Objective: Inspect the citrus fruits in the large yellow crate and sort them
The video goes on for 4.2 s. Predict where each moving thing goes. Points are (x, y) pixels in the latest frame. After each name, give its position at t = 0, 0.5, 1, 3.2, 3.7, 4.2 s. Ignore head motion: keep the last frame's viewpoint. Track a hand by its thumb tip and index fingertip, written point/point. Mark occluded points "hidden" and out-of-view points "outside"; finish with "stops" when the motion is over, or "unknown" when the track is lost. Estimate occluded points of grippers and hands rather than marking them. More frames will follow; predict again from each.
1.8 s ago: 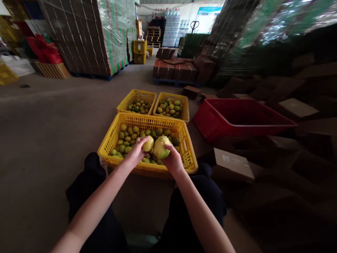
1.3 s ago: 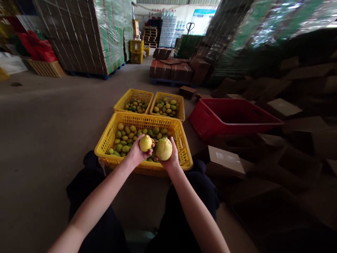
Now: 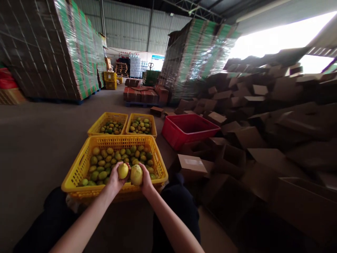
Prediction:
small yellow citrus fruit: (123, 171) (117, 162) (116, 163) hidden hidden hidden
large yellow-green citrus fruit: hidden (135, 169) hidden (140, 174) (134, 203) hidden
left hand: (123, 163)/(124, 163) (116, 161)/(123, 157) (118, 158)/(122, 156) (104, 170)/(103, 176) (97, 195)/(95, 193) (84, 208)/(84, 204)

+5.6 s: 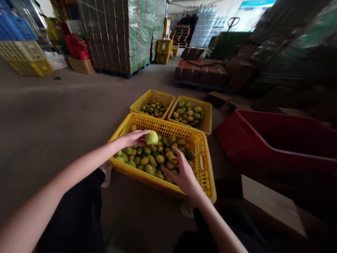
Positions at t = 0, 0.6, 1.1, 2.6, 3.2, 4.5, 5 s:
round green citrus fruit: (152, 138) (198, 169) (195, 168) (174, 163) (171, 160) (157, 146) (165, 159)
small yellow citrus fruit: hidden hidden hidden (155, 154) (153, 151) (139, 137) (138, 144)
left hand: (151, 132)/(152, 135) (157, 154)/(155, 155) unknown
right hand: (164, 167)/(171, 148) (202, 157)/(195, 163) (195, 157)/(193, 162) (170, 174)/(179, 152) (168, 169)/(174, 149) (162, 136)/(158, 140) (165, 153)/(166, 153)

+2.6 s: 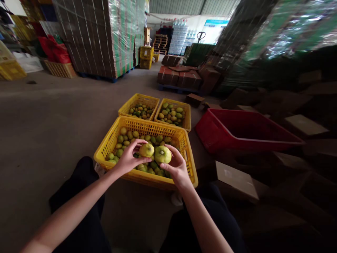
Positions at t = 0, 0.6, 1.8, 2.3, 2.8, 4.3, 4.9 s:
round green citrus fruit: (162, 155) (159, 153) (147, 144) (155, 153) (162, 154) (167, 157) (160, 152)
small yellow citrus fruit: (146, 150) (145, 148) (130, 138) (130, 144) (144, 143) (157, 155) (137, 149)
left hand: (151, 159)/(147, 145) (150, 155)/(146, 143) (129, 135)/(136, 133) (129, 138)/(134, 140) (140, 140)/(146, 141) (155, 159)/(159, 146) (135, 142)/(143, 141)
right hand: (160, 164)/(166, 146) (158, 160)/(161, 144) (151, 135)/(147, 139) (154, 148)/(155, 149) (165, 147)/(157, 154) (173, 143)/(166, 144) (170, 137)/(160, 143)

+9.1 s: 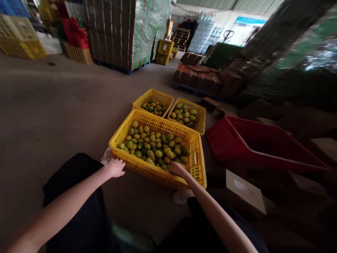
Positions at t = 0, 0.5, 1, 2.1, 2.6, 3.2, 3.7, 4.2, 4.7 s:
bumpy yellow-green citrus fruit: hidden hidden (146, 143) (134, 137) (137, 138) (153, 134) (159, 132) (166, 138) (156, 131)
round pale yellow citrus fruit: hidden hidden hidden hidden (157, 143) (174, 143) (178, 145) (182, 143) (182, 145)
left hand: (124, 172)/(125, 168) (128, 167)/(128, 163) (133, 136)/(135, 133) (129, 130)/(138, 131) (135, 131)/(137, 132) (156, 129)/(157, 131) (164, 143)/(161, 126) (170, 148)/(169, 130) (153, 123)/(166, 125)

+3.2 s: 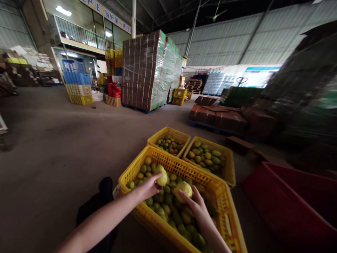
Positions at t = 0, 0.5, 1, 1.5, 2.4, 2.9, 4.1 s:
bumpy yellow-green citrus fruit: (161, 176) (165, 175) (172, 183) (162, 173) (158, 181) (158, 179) (186, 189)
round pale yellow citrus fruit: (183, 192) (188, 195) (191, 193) (192, 196) (188, 205) (183, 192) (159, 175)
left hand: (164, 171)/(165, 173) (170, 189)/(167, 168) (175, 197)/(174, 175) (160, 164)/(173, 168) (160, 169)/(165, 171) (155, 171)/(163, 172) (154, 162)/(161, 166)
right hand: (180, 189)/(184, 187) (181, 195)/(189, 187) (181, 195)/(193, 185) (202, 187)/(189, 189) (195, 187)/(183, 191) (188, 186)/(182, 185) (175, 193)/(189, 181)

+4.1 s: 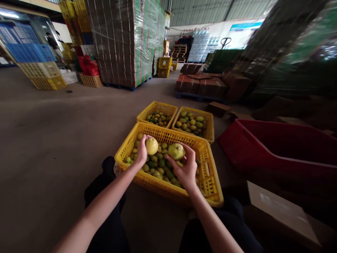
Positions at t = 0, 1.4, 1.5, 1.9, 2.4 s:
bumpy yellow-green citrus fruit: (176, 151) (170, 154) (169, 154) (172, 155) (173, 155)
left hand: (145, 135)/(152, 137) (150, 142)/(156, 140) (149, 140)/(155, 137) (149, 136)/(156, 138) (153, 138)/(160, 142)
right hand: (167, 157)/(179, 144) (173, 146)/(168, 146) (172, 147)/(168, 146) (175, 144)/(169, 144) (176, 143)/(169, 144)

